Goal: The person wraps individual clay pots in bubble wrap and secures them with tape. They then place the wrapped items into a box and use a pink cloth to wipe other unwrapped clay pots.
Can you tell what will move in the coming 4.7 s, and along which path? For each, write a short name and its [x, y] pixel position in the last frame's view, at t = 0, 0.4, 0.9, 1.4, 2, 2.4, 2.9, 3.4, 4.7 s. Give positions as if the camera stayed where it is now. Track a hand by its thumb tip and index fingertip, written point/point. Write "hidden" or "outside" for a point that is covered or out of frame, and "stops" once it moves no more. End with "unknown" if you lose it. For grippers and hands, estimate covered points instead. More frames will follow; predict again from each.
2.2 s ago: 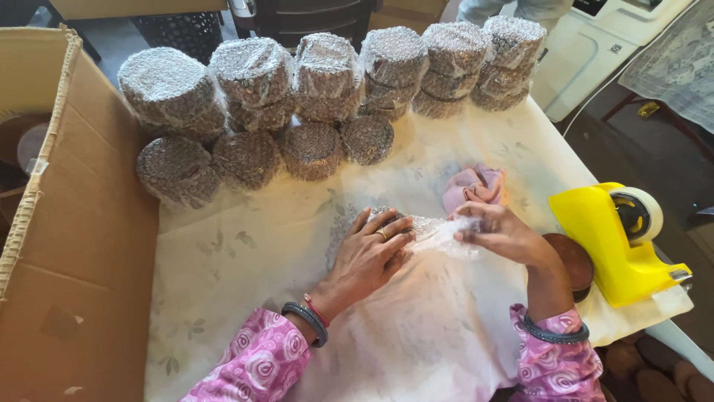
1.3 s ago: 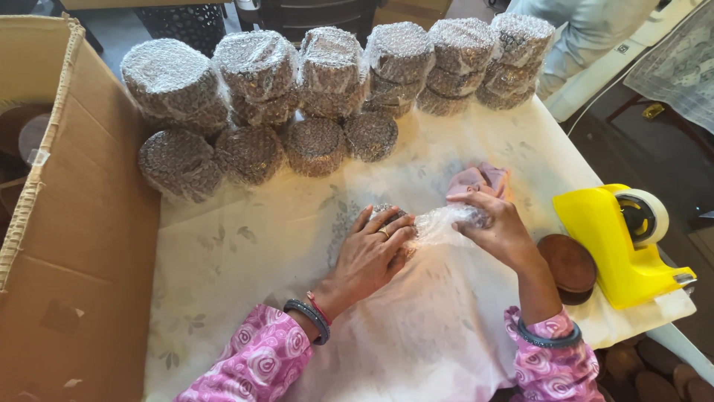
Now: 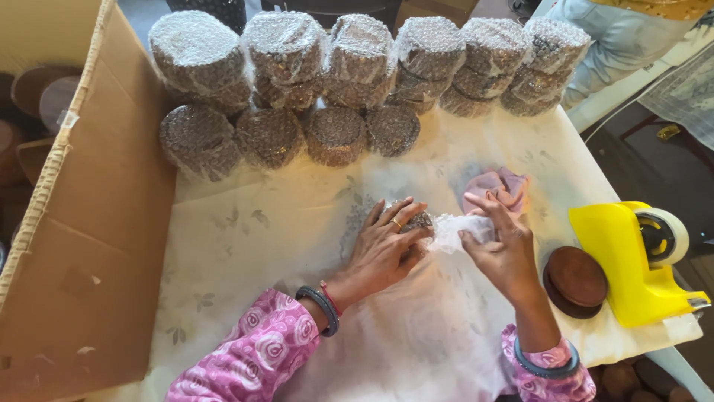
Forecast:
bubble-wrapped clay pot: [409, 224] [416, 229] [410, 239] [409, 235] [410, 233] [400, 232] [409, 227] [412, 221] [400, 214]
left hand: [422, 251]/[429, 234] [423, 248]/[411, 198] [414, 249]/[412, 184] [403, 249]/[405, 177] [396, 233]/[415, 218] [400, 228]/[405, 195] [398, 228]/[395, 208] [410, 239]/[399, 203] [406, 237]/[402, 212]
right hand: [460, 231]/[467, 200] [440, 235]/[450, 210] [447, 227]/[433, 222] [422, 240]/[423, 226] [431, 233]/[427, 218] [417, 236]/[416, 205] [418, 235]/[414, 204] [433, 223]/[438, 192] [414, 236]/[405, 206]

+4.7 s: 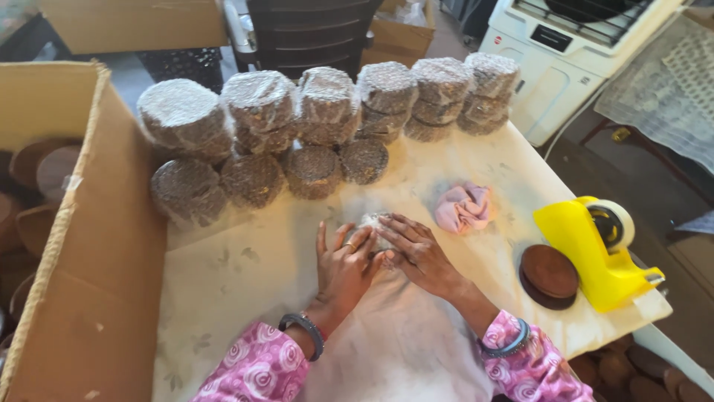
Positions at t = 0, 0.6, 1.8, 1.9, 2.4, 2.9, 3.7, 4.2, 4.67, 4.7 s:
bubble-wrapped clay pot: [375, 234] [388, 239] [389, 239] [389, 238] [390, 239] [385, 236] [377, 236] [388, 236] stops
strip of clear tape: hidden hidden [620, 253] [620, 246] [653, 285] hidden hidden hidden hidden hidden
left hand: [383, 256]/[376, 233] [379, 255]/[373, 234] [379, 256]/[369, 235] [378, 256]/[369, 235] [378, 255]/[369, 235] [386, 249]/[365, 226] [385, 248]/[332, 198] [391, 247]/[366, 227] stops
right hand: [390, 254]/[379, 227] [534, 264]/[542, 245] [624, 256]/[621, 258] [629, 253]/[627, 257] [661, 293]/[656, 297] [679, 309]/[689, 308] [370, 215]/[380, 213] [370, 222]/[383, 215] [378, 220]/[385, 212] [378, 220]/[385, 210]

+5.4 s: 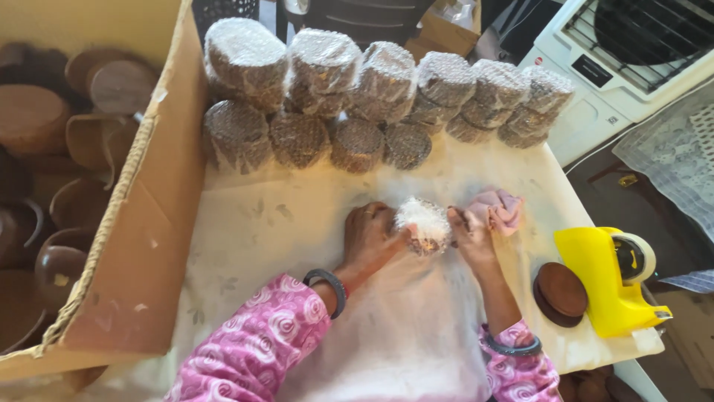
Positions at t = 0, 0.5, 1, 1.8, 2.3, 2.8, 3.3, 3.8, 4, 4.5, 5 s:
bubble-wrapped clay pot: [422, 226] [421, 225] [399, 216] [404, 235] [424, 218] [416, 223] stops
left hand: [410, 227]/[394, 212] [401, 214]/[397, 217] [375, 191]/[407, 198] [373, 193]/[407, 196] [392, 209]/[399, 204] [405, 221]/[404, 209] stops
right hand: [452, 214]/[450, 213] [435, 223]/[435, 221] [432, 241]/[438, 208] [421, 233]/[416, 212] [442, 217]/[435, 208] [432, 225]/[428, 213] stops

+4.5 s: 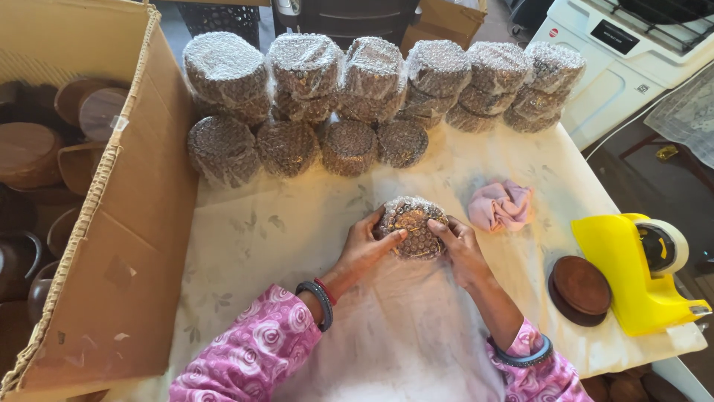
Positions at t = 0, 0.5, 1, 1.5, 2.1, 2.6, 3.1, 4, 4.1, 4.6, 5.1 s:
left hand: [406, 231]/[403, 207] [401, 230]/[399, 208] [408, 239]/[392, 198] [407, 236]/[396, 198] [408, 237]/[396, 199] [406, 228]/[376, 188] [406, 239]/[390, 192] [401, 238]/[391, 195] [400, 235]/[389, 196] [405, 236]/[395, 201] [404, 238]/[397, 204]
right hand: [434, 223]/[423, 216] [431, 226]/[423, 217] [434, 222]/[428, 217] [437, 225]/[428, 218] [432, 228]/[425, 221] [433, 226]/[425, 223] [439, 222]/[431, 217] [434, 227]/[426, 220] [434, 225]/[426, 221] [425, 231]/[416, 224] [420, 235]/[415, 223]

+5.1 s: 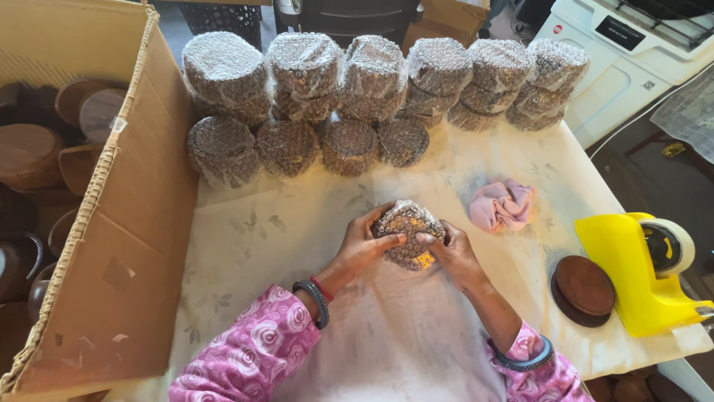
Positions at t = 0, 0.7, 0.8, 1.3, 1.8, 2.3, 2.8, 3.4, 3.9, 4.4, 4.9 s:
bubble-wrapped clay pot: [408, 234] [414, 224] [414, 224] [420, 222] [417, 222] [412, 230] [410, 226] [410, 240] [409, 235] [412, 227] [411, 230]
left hand: [403, 238]/[397, 203] [394, 219]/[398, 205] [395, 219]/[397, 206] [385, 214]/[396, 199] [391, 217]/[398, 198] [389, 222]/[391, 202] [400, 226]/[401, 208] [404, 236]/[404, 218] [403, 230]/[397, 205] [405, 233]/[402, 209] [407, 233]/[404, 209]
right hand: [420, 235]/[415, 222] [429, 228]/[425, 219] [429, 227]/[425, 219] [434, 223]/[428, 218] [432, 224]/[425, 217] [422, 232]/[414, 218] [424, 229]/[419, 217] [424, 232]/[416, 217] [422, 229]/[418, 213] [431, 225]/[428, 208] [431, 225]/[424, 219]

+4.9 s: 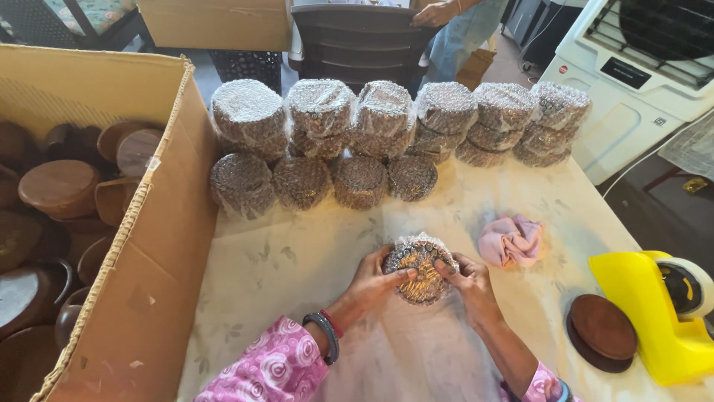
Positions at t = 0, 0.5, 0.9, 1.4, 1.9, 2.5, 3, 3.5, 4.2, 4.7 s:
bubble-wrapped clay pot: [419, 268] [420, 281] [426, 268] [424, 272] [425, 271] [464, 180] [457, 175] stops
pink cloth: [511, 241] [511, 241] [511, 241] [511, 241] [511, 241] [511, 241] [511, 241] [500, 237] [494, 306] [474, 251]
left hand: [415, 272]/[412, 247] [419, 284]/[411, 246] [417, 275]/[409, 243] [418, 280]/[417, 256] [404, 256]/[406, 244] [406, 263]/[407, 250] [408, 269]/[411, 259] [412, 268]/[414, 260] [440, 386]/[446, 351] [441, 393]/[450, 355]
right hand: [439, 264]/[433, 258] [435, 272]/[428, 255] [442, 258]/[438, 245] [440, 263]/[440, 244] [442, 254]/[434, 252] [480, 163]/[485, 162] [473, 161]/[478, 179] [487, 228]/[507, 208] [491, 331]/[480, 304] [474, 274]/[463, 255]

